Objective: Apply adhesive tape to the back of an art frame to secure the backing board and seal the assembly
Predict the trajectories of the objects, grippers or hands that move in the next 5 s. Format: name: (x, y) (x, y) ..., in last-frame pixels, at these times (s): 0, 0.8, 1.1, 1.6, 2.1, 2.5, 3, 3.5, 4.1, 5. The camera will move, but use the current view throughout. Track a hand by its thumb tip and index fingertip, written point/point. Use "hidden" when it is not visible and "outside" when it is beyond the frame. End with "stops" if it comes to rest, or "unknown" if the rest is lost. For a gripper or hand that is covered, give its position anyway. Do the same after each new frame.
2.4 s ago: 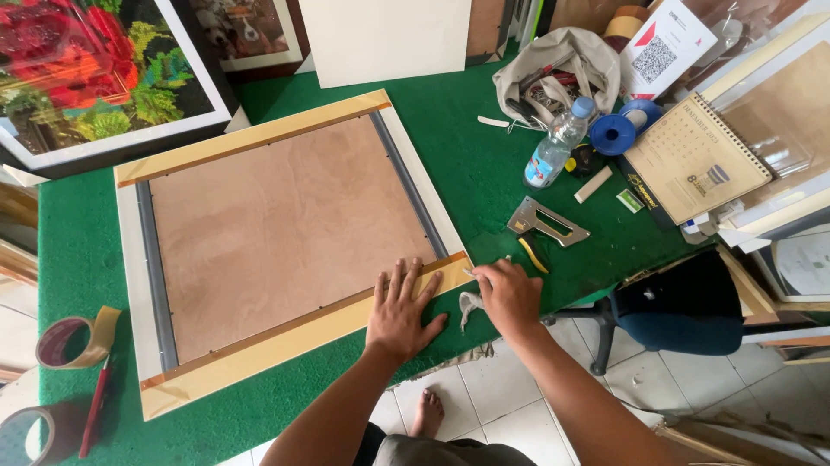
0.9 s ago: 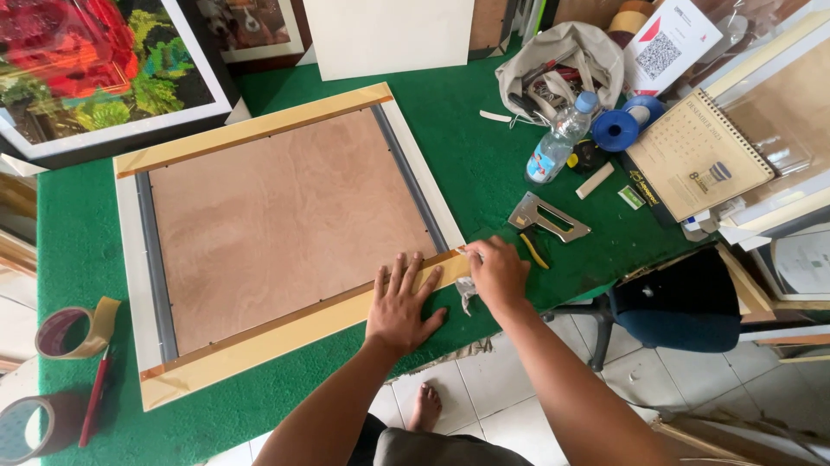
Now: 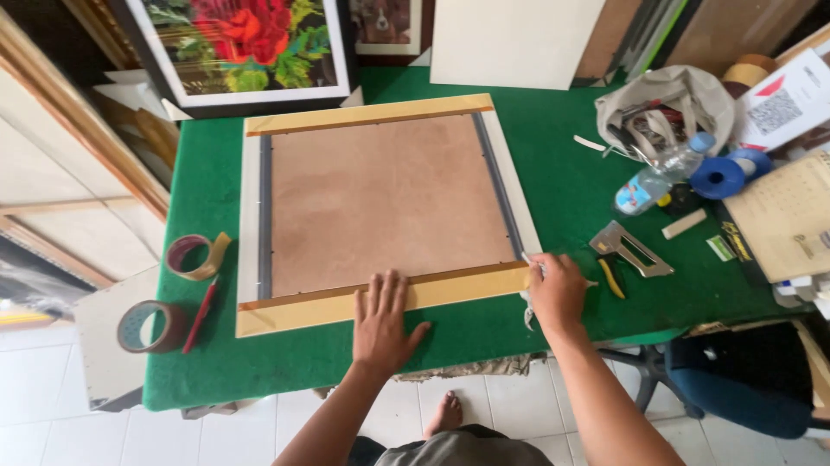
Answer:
grey cloth rag: (533, 300) (372, 335) (202, 364) (197, 390) (80, 386) (65, 405) (228, 366) (425, 343) (539, 316) (589, 284)
left hand: (430, 328)/(406, 278) (274, 366)/(239, 321) (271, 366)/(239, 320) (273, 366)/(240, 331) (270, 368)/(239, 345) (265, 367)/(236, 353) (270, 363)/(245, 322) (290, 330)/(257, 313) (519, 306)/(510, 269) (347, 259)/(318, 244)
right hand: (536, 267)/(534, 261) (454, 285)/(451, 281) (287, 315)/(279, 312) (337, 300)/(331, 297) (238, 327)/(240, 331) (225, 340)/(235, 346) (290, 309)/(283, 307) (497, 289)/(491, 286) (535, 271)/(533, 265) (465, 228)/(464, 206)

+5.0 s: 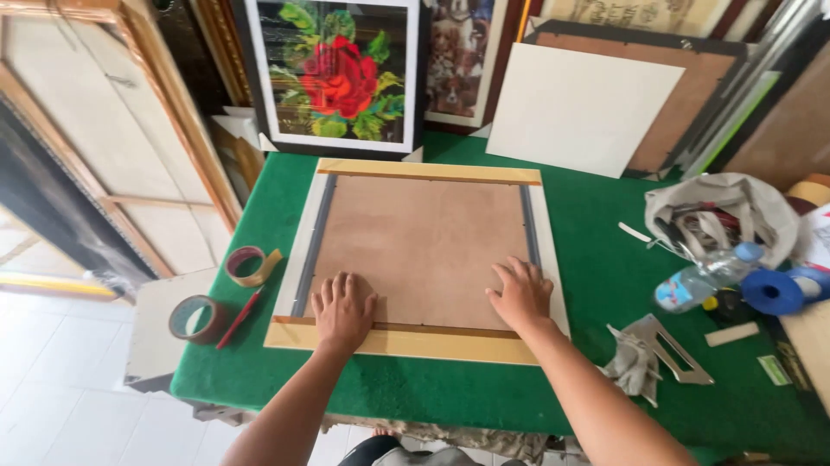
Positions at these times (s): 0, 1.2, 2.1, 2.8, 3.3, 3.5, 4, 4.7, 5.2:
picture frame with brown backing board: (423, 254) (438, 244) outside outside (441, 213) (437, 262) (431, 287) (436, 277) (427, 277)
left hand: (375, 296)/(353, 277) (329, 213)/(292, 232) outside outside (338, 182)/(310, 198) (346, 230)/(319, 245) (347, 256)/(325, 281) (351, 265)/(326, 266) (302, 293)/(287, 274)
right hand: (491, 291)/(495, 269) (551, 227)/(583, 233) (576, 105)/(656, 135) outside/(723, 9) (549, 214)/(580, 234) (537, 267)/(564, 284) (525, 283)/(544, 310) (523, 287)/(549, 295) (489, 283)/(499, 279)

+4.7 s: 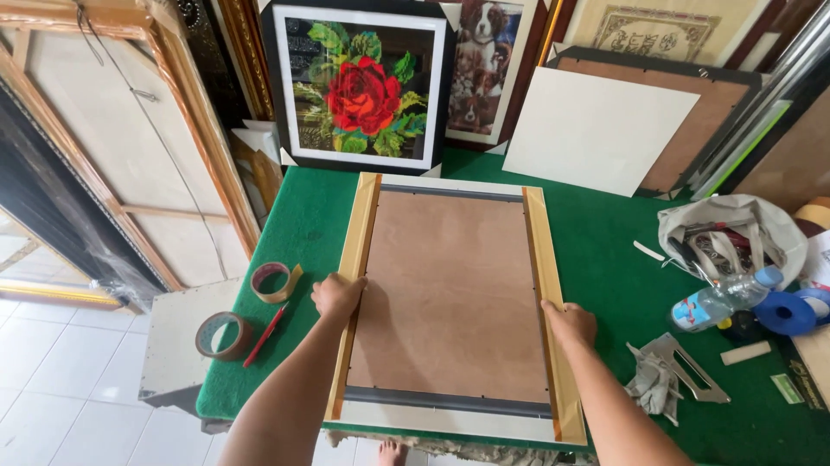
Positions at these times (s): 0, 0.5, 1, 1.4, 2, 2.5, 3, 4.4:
brown packing tape roll: (224, 337) (224, 337) (212, 332) (207, 326) (375, 363) (425, 392) (435, 390) (340, 392)
left hand: (366, 280)/(339, 280) (319, 309)/(304, 290) (231, 348)/(238, 347) (224, 349)/(226, 354) (381, 377)/(384, 370) (434, 401)/(436, 394) (431, 390)/(437, 389) (371, 368)/(363, 389)
right hand: (538, 302)/(561, 310) (505, 299)/(514, 295) (283, 321)/(290, 305) (229, 342)/(256, 300) (413, 365)/(413, 350) (472, 383)/(471, 382) (512, 383)/(508, 388) (424, 358)/(430, 360)

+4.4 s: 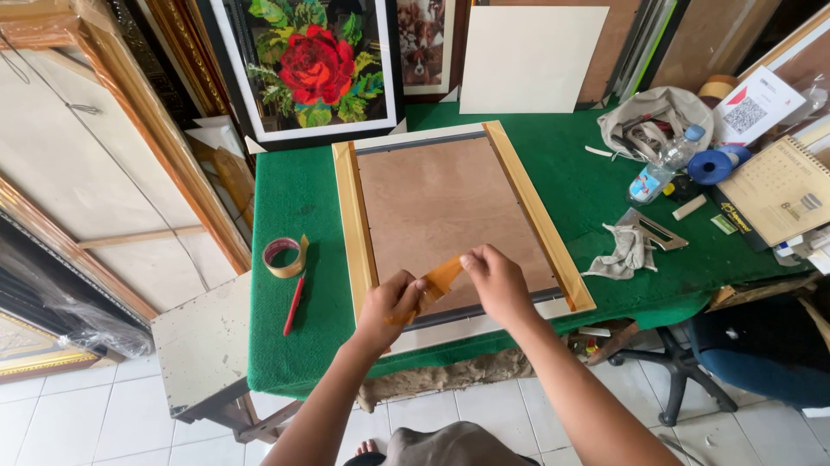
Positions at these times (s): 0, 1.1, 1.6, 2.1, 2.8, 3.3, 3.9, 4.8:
brown packing tape roll: (405, 300) (391, 321) (392, 322) (389, 322) (386, 327) (384, 330) (321, 348) (335, 342)
left hand: (421, 280)/(417, 301) (412, 334)/(394, 319) (404, 336)/(391, 321) (405, 336)/(388, 318) (402, 340)/(386, 324) (402, 342)/(384, 324) (334, 368)/(328, 332) (348, 351)/(345, 333)
right hand: (463, 258)/(466, 262) (579, 288)/(578, 292) (570, 287)/(571, 289) (567, 288)/(569, 293) (567, 285)/(582, 283) stops

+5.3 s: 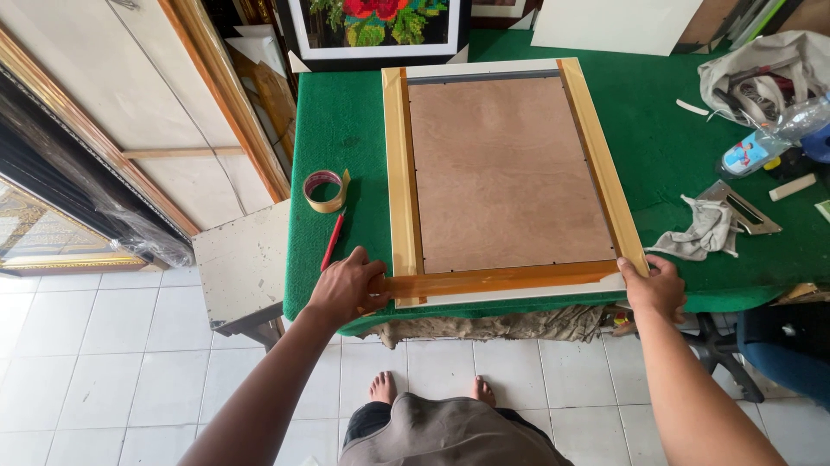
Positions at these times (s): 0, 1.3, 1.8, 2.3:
right hand: (621, 261)/(642, 262) (536, 282)/(564, 261) (605, 281)/(622, 260) (443, 296)/(452, 273)

